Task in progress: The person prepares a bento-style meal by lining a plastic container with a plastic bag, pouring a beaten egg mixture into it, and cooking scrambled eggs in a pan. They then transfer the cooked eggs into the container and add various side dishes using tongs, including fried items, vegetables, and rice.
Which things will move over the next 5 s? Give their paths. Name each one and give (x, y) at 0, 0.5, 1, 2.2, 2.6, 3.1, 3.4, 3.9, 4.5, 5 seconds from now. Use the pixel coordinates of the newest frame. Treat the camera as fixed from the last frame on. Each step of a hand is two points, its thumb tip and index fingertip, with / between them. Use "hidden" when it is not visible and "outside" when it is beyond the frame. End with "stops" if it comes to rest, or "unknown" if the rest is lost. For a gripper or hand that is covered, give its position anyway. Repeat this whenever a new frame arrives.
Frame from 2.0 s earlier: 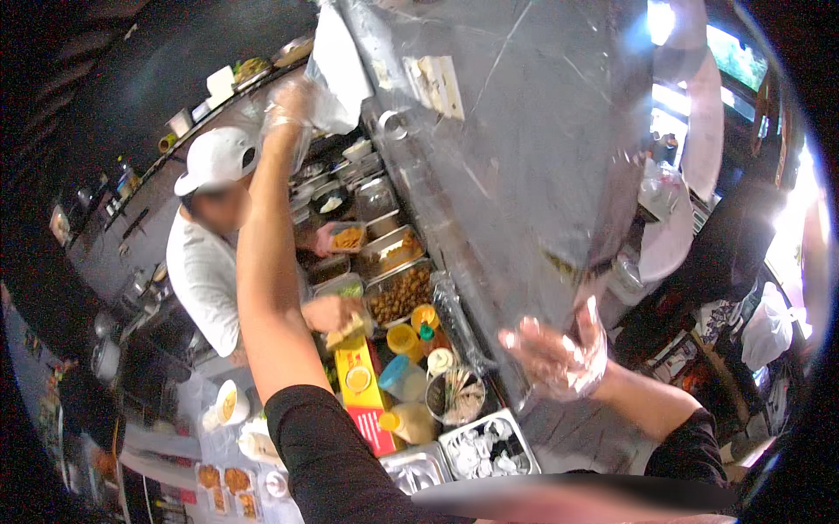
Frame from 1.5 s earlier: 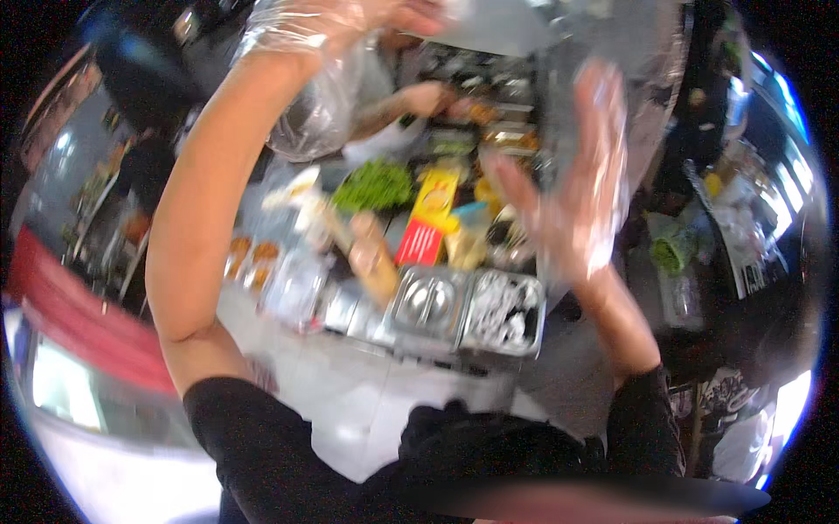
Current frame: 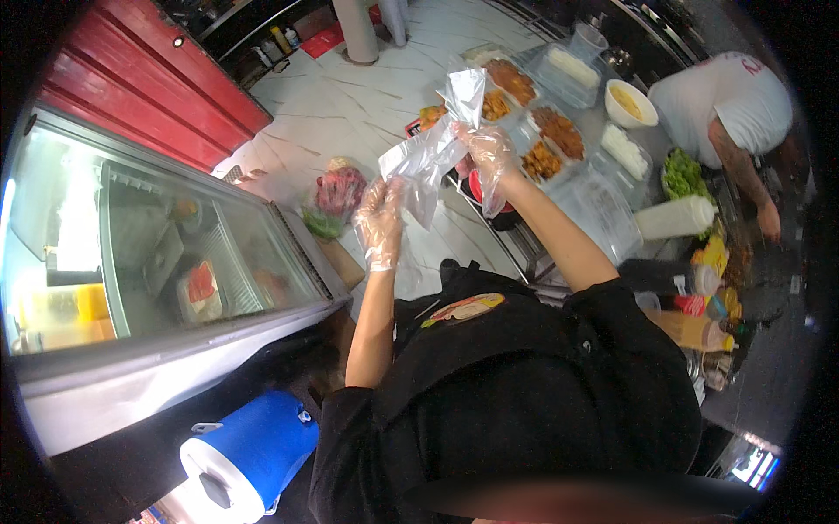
clear plastic bag: (430, 151) (361, 104) (319, 70) outside outside outside outside outside outside outside
left hand: (389, 185)/(385, 181) (325, 96)/(328, 100) (297, 47)/(304, 53) outside outside outside outside outside outside outside
right hand: (454, 125)/(457, 150) (413, 53)/(428, 42) (328, 36)/(336, 38) outside outside outside outside outside outside outside

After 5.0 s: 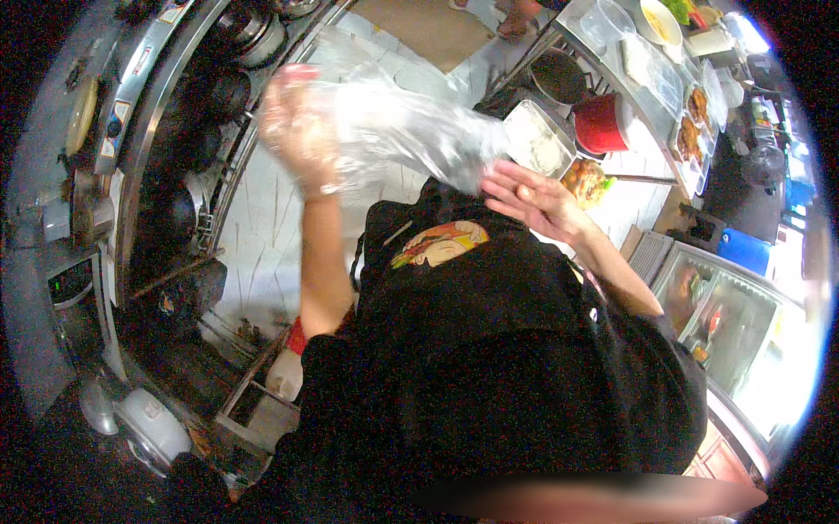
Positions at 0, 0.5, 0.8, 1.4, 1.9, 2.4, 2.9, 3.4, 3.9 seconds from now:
clear plastic bag: (374, 124) (503, 138) (464, 191) (374, 140) (333, 108) (345, 35) (420, 2) outside outside
left hand: (295, 76)/(312, 71) (472, 199)/(463, 198) (457, 192)/(448, 189) (329, 43)/(352, 58) (236, 30)/(262, 24) (230, 3)/outside outside (457, 2)/(448, 2) (451, 17)/(426, 11)
right hand: (528, 182)/(494, 156) (537, 141)/(527, 131) (487, 208)/(485, 194) (473, 204)/(470, 190) (483, 209)/(479, 200) (495, 210)/(476, 183) outside (470, 38)/(481, 29) outside/(452, 9)

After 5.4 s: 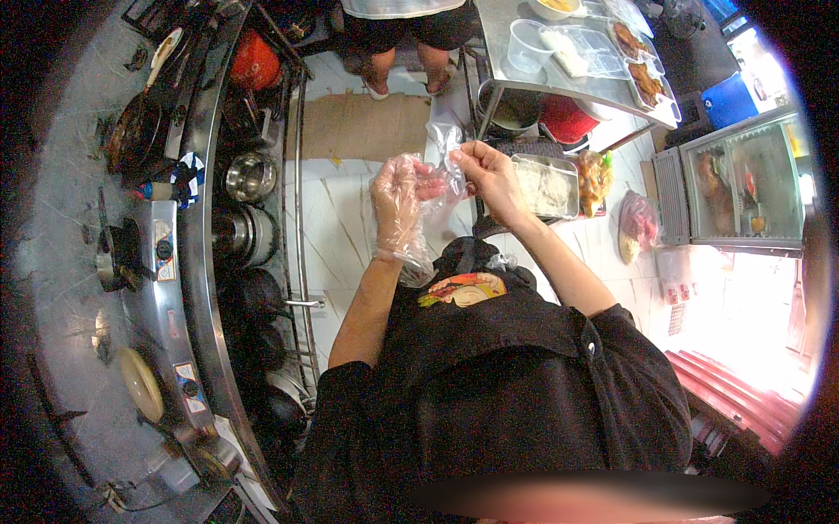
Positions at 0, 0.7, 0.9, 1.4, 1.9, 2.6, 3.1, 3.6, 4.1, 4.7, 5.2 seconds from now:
clear plastic bag: (443, 164) (434, 162) (439, 157) (433, 154) (328, 191) (425, 219) (425, 173) (436, 166) (415, 176) (388, 190) (401, 121)
clear plastic bag: hidden hidden hidden hidden (463, 130) (446, 164) (445, 143) (457, 129) (433, 130) (492, 145) (497, 185)
left hand: (415, 161)/(425, 162) (416, 161)/(419, 158) (417, 158)/(417, 150) (405, 163)/(413, 162) (244, 223)/(240, 219) (425, 146)/(419, 149) (406, 138)/(411, 123) (398, 163)/(413, 115) (457, 199)/(482, 155) (354, 114)/(350, 79) (325, 140)/(332, 121)
right hand: (451, 155)/(448, 158) (439, 169)/(444, 165) (448, 161)/(450, 159) (461, 147)/(472, 153) (521, 118)/(524, 119) (463, 139)/(478, 146) (504, 170)/(478, 134) (517, 169)/(502, 107) (444, 106)/(426, 102) (449, 148)/(443, 123) (436, 156)/(437, 154)

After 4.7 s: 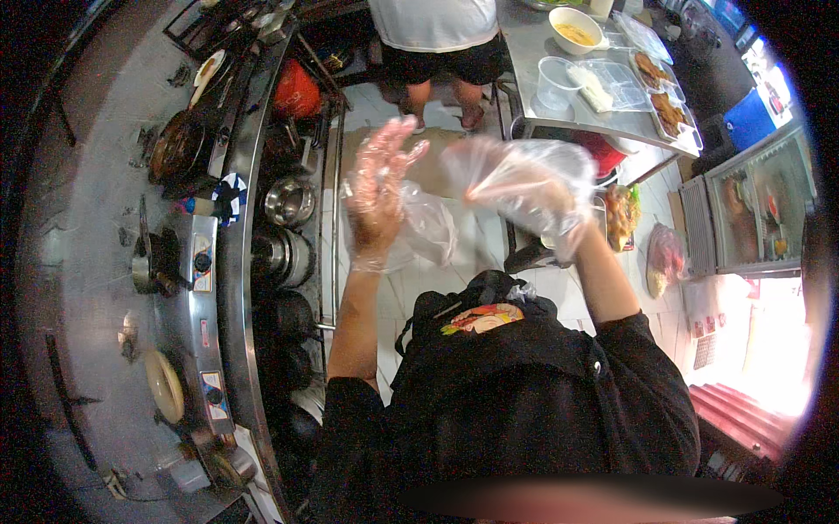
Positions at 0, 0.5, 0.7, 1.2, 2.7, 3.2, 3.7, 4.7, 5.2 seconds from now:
clear plastic bag: (427, 225) (439, 159) (426, 165) (435, 254) (403, 246) (452, 274) (453, 253) (438, 244) (425, 233)
clear plastic bag: (522, 183) (527, 222) (522, 234) (557, 195) (505, 216) (483, 225) (494, 183) (483, 185) (484, 185)
left hand: (399, 155)/(395, 122) (370, 175)/(376, 158) (384, 167)/(392, 165) (448, 199)/(455, 181) (358, 214)/(354, 210) (477, 209)/(477, 209) (443, 199)/(435, 200) (427, 196)/(418, 199) (436, 186)/(425, 186)
right hand: (483, 186)/(477, 162) (470, 194)/(472, 192) (470, 201)/(475, 196) (576, 149)/(524, 131) (539, 193)/(541, 194) (490, 213)/(505, 213) (545, 214)/(530, 165) (516, 214)/(518, 148) (532, 217)/(524, 168)

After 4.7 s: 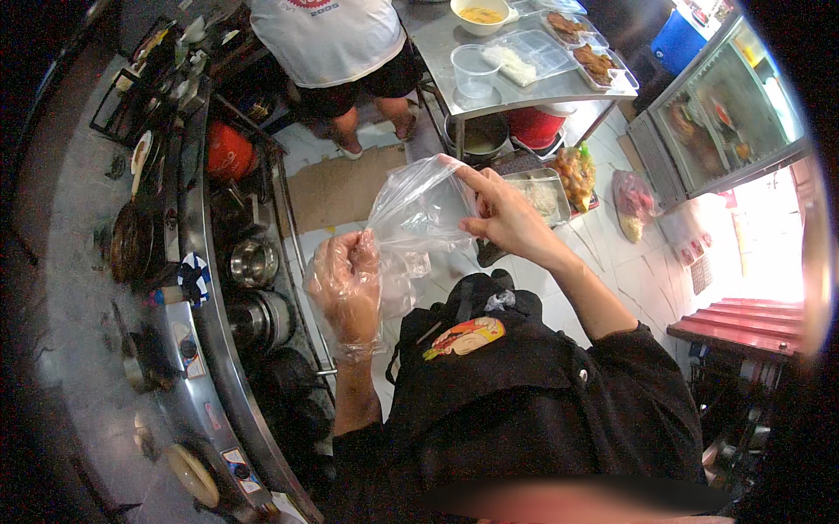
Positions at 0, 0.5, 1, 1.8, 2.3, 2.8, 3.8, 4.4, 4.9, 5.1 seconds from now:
clear plastic bag: (393, 282) (375, 278) (375, 304) (278, 271) (281, 255) (267, 224) (379, 166) (349, 179) (353, 163) (402, 160)
clear plastic bag: (422, 207) (421, 209) (395, 219) (431, 242) (388, 254) (366, 250) (402, 185) (379, 205) hidden hidden
left hand: (368, 237)/(361, 243) (372, 227)/(361, 230) (440, 262)/(432, 254) (203, 247)/(175, 233) (186, 265)/(177, 250) (313, 253)/(301, 244) (391, 262)/(381, 242) (306, 212)/(302, 199) (386, 215)/(333, 205) (389, 233)/(377, 217)
right hand: (466, 224)/(448, 157) (482, 223)/(459, 176) (358, 209)/(340, 180) (386, 218)/(364, 215) (329, 238)/(283, 230) (310, 224)/(265, 209) (338, 145)/(333, 131) (327, 165)/(311, 150) (332, 163)/(335, 136) (384, 137)/(383, 118)

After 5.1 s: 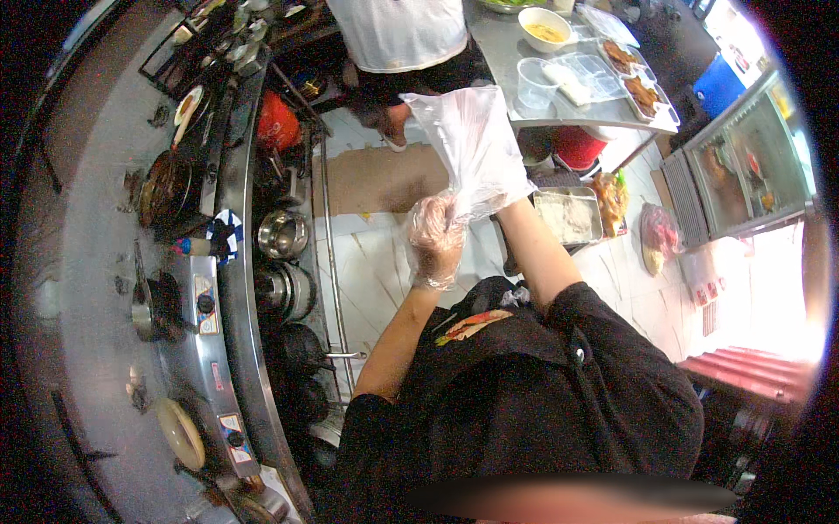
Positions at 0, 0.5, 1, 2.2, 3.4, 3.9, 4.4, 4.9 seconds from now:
clear plastic bag: (472, 147) (473, 137) (511, 137) (493, 104) (512, 34) (515, 61) (533, 65) (534, 75)
left hand: (449, 213)/(443, 194) (503, 209)/(501, 185) (506, 171)/(488, 145) (469, 106)/(478, 81) (486, 37)/(491, 24) (497, 66)/(499, 51) (507, 65)/(516, 49) (519, 74)/(525, 62)
right hand: (458, 123)/(457, 107) (494, 131)/(484, 122) (508, 114)/(502, 114) (486, 92)/(477, 88) (541, 48)/(552, 28) (553, 71)/(547, 67) (567, 48)/(570, 49) (561, 76)/(557, 62)

